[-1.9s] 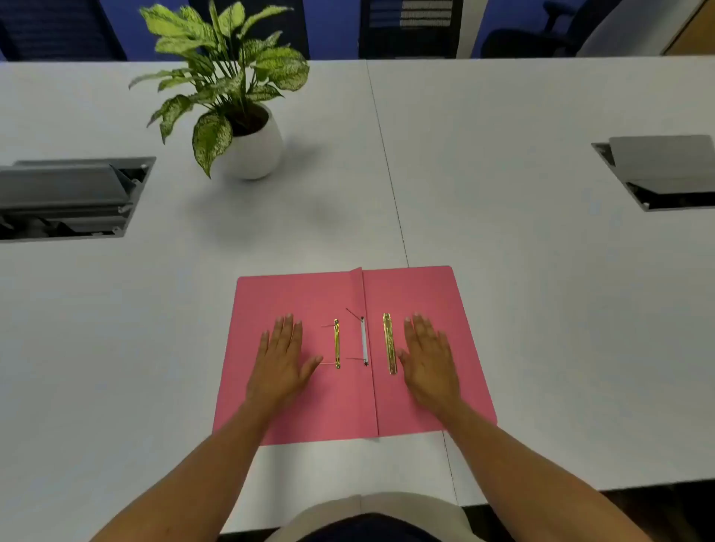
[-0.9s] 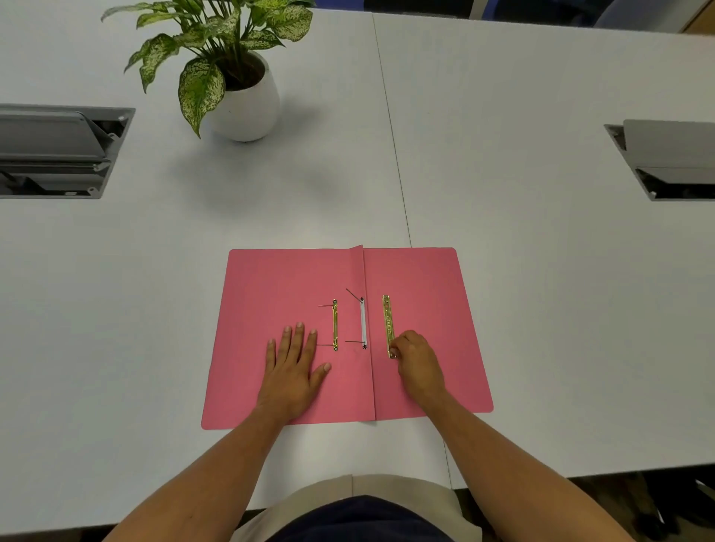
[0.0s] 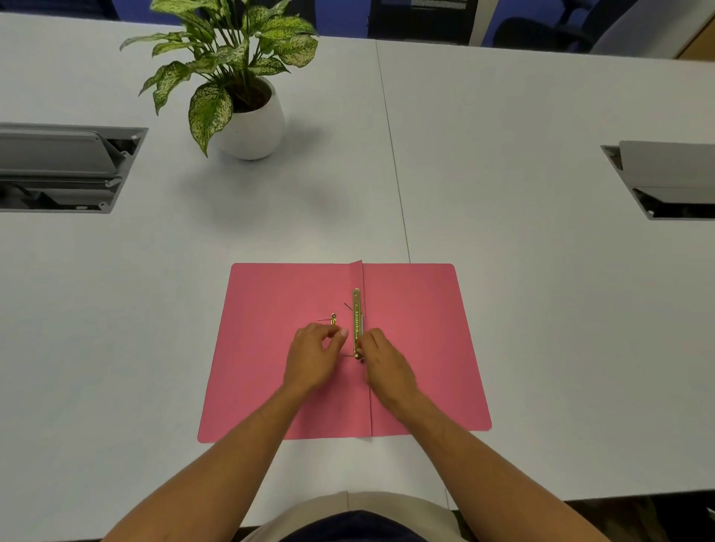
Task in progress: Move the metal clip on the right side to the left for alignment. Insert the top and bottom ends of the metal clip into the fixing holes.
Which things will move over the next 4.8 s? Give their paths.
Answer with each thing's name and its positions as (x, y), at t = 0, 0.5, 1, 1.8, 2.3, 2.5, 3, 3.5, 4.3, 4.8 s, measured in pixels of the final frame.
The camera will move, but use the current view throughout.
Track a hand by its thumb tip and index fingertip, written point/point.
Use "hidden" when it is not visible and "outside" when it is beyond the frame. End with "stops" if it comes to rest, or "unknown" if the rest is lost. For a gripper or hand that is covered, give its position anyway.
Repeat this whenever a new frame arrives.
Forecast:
gold metal clip bar: (357, 323) (336, 329) (337, 334) (341, 332) (346, 328) (346, 327) (350, 331) (359, 336) (363, 340) (364, 338)
left hand: (343, 330)/(342, 336) (335, 332)/(341, 342) (336, 338)/(342, 347) (340, 335)/(346, 341) (344, 333)/(349, 339) (346, 332)/(351, 339) (349, 334)/(355, 340) (357, 340)/(355, 342) (361, 346)/(361, 334) (357, 343)/(366, 335)
right hand: (370, 354)/(361, 347) (353, 347)/(351, 341) (347, 357)/(340, 357) (360, 322)/(348, 305) (355, 313)/(346, 309) (352, 313)/(345, 309) (358, 311)/(350, 308) (364, 333)/(362, 318) (369, 325)/(366, 321) (362, 307)/(360, 307)

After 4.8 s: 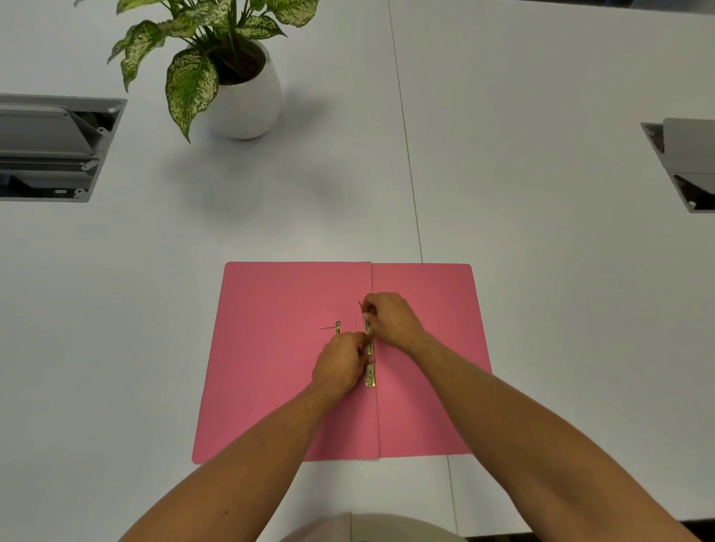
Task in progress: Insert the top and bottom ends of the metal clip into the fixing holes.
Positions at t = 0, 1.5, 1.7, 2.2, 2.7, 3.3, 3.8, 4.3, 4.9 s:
left hand: (363, 356)/(372, 346) (359, 350)/(364, 340) (362, 351)/(363, 340) (362, 352)/(364, 341) (363, 351)/(364, 339) (368, 355)/(368, 334) (370, 353)/(373, 342) (375, 371)/(373, 345) (369, 372)/(374, 345)
right hand: (368, 315)/(366, 315) (373, 315)/(366, 312) (372, 316)/(366, 312) (374, 317)/(370, 316) (375, 317)/(371, 314) (373, 324)/(368, 317) (366, 362)/(371, 339) (367, 391)/(374, 341) (371, 389)/(372, 345)

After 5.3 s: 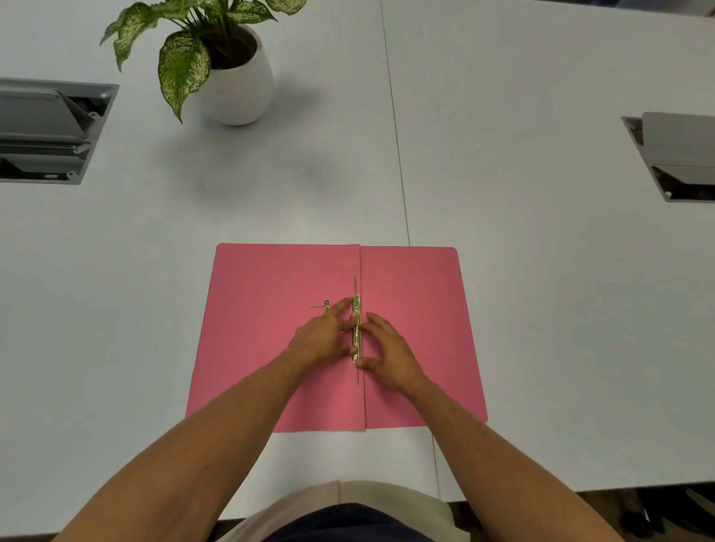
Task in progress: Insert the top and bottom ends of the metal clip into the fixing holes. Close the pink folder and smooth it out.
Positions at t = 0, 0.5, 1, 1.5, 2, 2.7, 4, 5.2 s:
gold metal clip bar: (357, 329) (356, 328) (356, 328) (387, 319) (411, 314) (363, 303) hidden hidden
pink folder: (340, 333) (340, 333) (340, 333) (372, 326) (393, 322) (360, 307) (394, 310) (331, 196)
left hand: (356, 349)/(363, 320) (352, 347)/(353, 316) (270, 336)/(237, 321) (287, 335)/(251, 315) (292, 318)/(256, 309) (275, 241)/(276, 243) (351, 327)/(342, 313) (284, 198)/(276, 180)
right hand: (355, 363)/(359, 322) (353, 358)/(364, 324) (358, 355)/(363, 335) (389, 347)/(397, 328) (427, 342)/(417, 327) (370, 325)/(365, 314) (442, 331)/(445, 317) (372, 208)/(380, 186)

